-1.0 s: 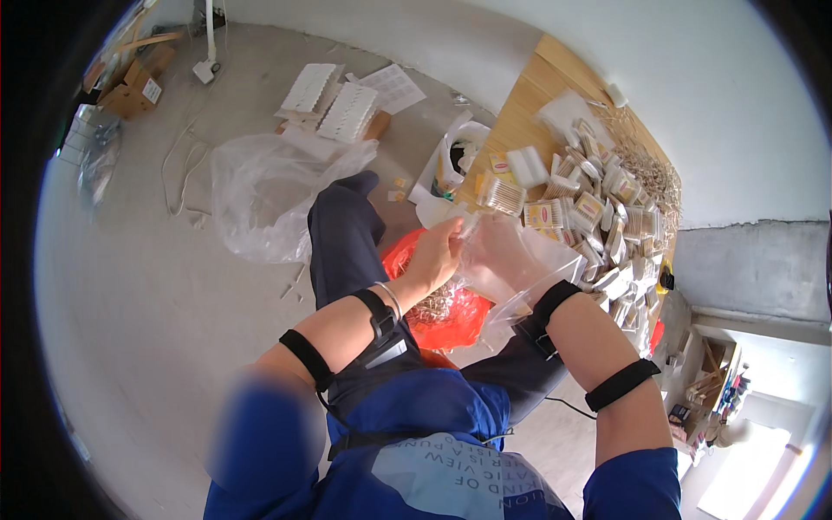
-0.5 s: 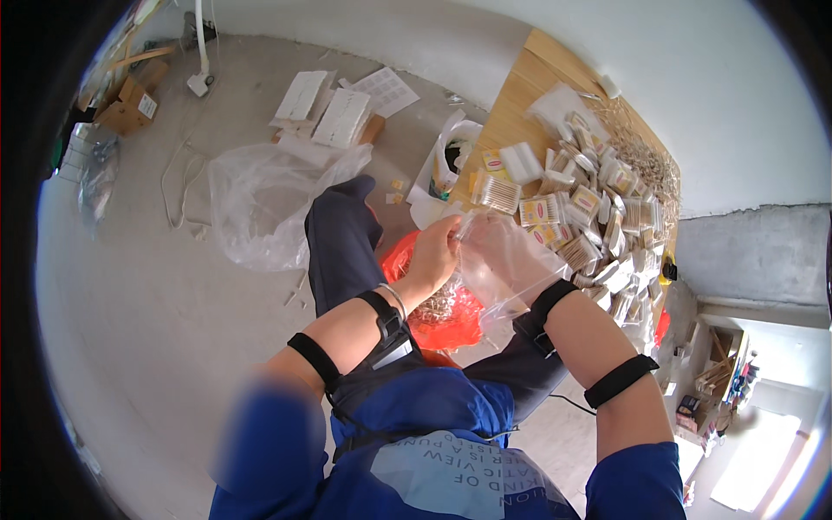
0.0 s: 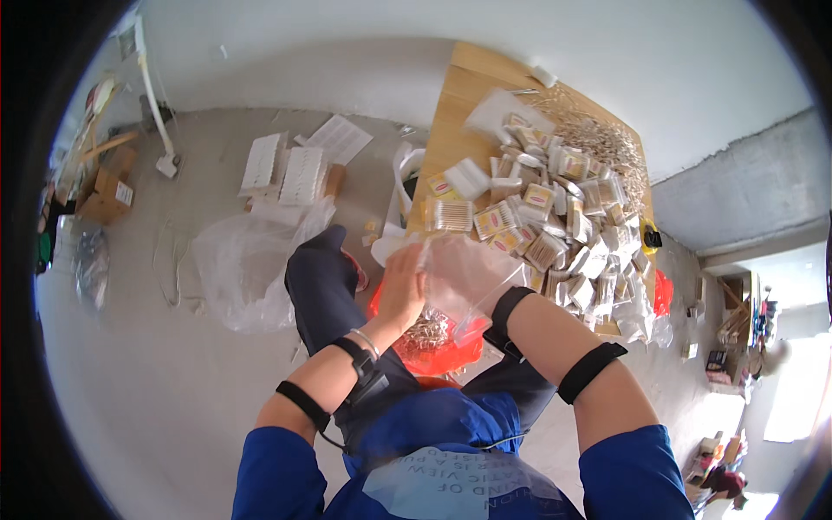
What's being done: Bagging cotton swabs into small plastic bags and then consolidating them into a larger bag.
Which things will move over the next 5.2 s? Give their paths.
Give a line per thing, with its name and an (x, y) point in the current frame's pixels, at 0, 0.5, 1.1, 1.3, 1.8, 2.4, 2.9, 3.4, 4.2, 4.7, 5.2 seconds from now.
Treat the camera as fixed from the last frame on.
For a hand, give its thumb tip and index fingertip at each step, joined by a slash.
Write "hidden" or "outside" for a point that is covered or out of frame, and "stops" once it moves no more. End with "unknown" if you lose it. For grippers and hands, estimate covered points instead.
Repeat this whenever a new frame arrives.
large clear zip bag: (465, 279) (469, 276) (476, 263) (466, 278) (483, 271) (488, 268) (492, 269) (461, 272) (437, 269) (453, 268) (481, 275)
bunch of small cotton swab packets: (576, 218) (576, 218) (576, 218) (576, 218) (576, 218) (576, 212) (607, 204) (490, 280) (444, 260) (440, 272) (433, 269)
left hand: (427, 272)/(423, 246) (464, 299)/(459, 282) (454, 277)/(449, 257) (447, 270)/(439, 250) (445, 244)/(433, 225) (461, 248)/(450, 220) (480, 278)/(468, 238) (454, 244)/(453, 243) (500, 280)/(499, 263) (509, 291)/(509, 265) (437, 290)/(432, 279)
right hand: (440, 269)/(445, 259) (441, 270)/(441, 263) (446, 290)/(438, 282) (477, 280)/(461, 274) (572, 245)/(578, 210) (554, 216)/(580, 205) (584, 220)/(589, 194) (475, 303)/(466, 273) (434, 278)/(437, 252) (451, 281)/(445, 244) (463, 291)/(449, 253)

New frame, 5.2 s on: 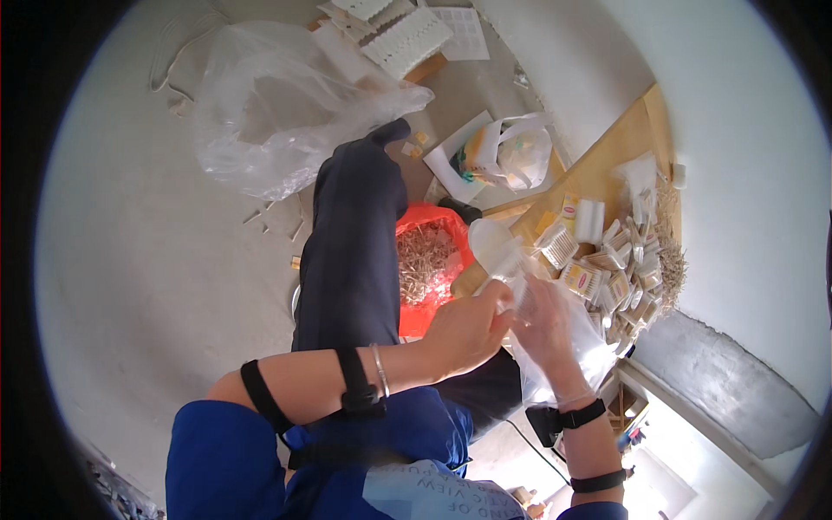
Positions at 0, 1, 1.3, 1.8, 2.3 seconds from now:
left hand: (512, 322)/(511, 303) (487, 333)/(499, 283) (485, 331)/(496, 281) (481, 322)/(493, 274) (479, 319)/(494, 269)
right hand: (511, 316)/(529, 276) (513, 317)/(534, 278) (512, 323)/(538, 279) (530, 306)/(542, 291) (534, 325)/(530, 290)

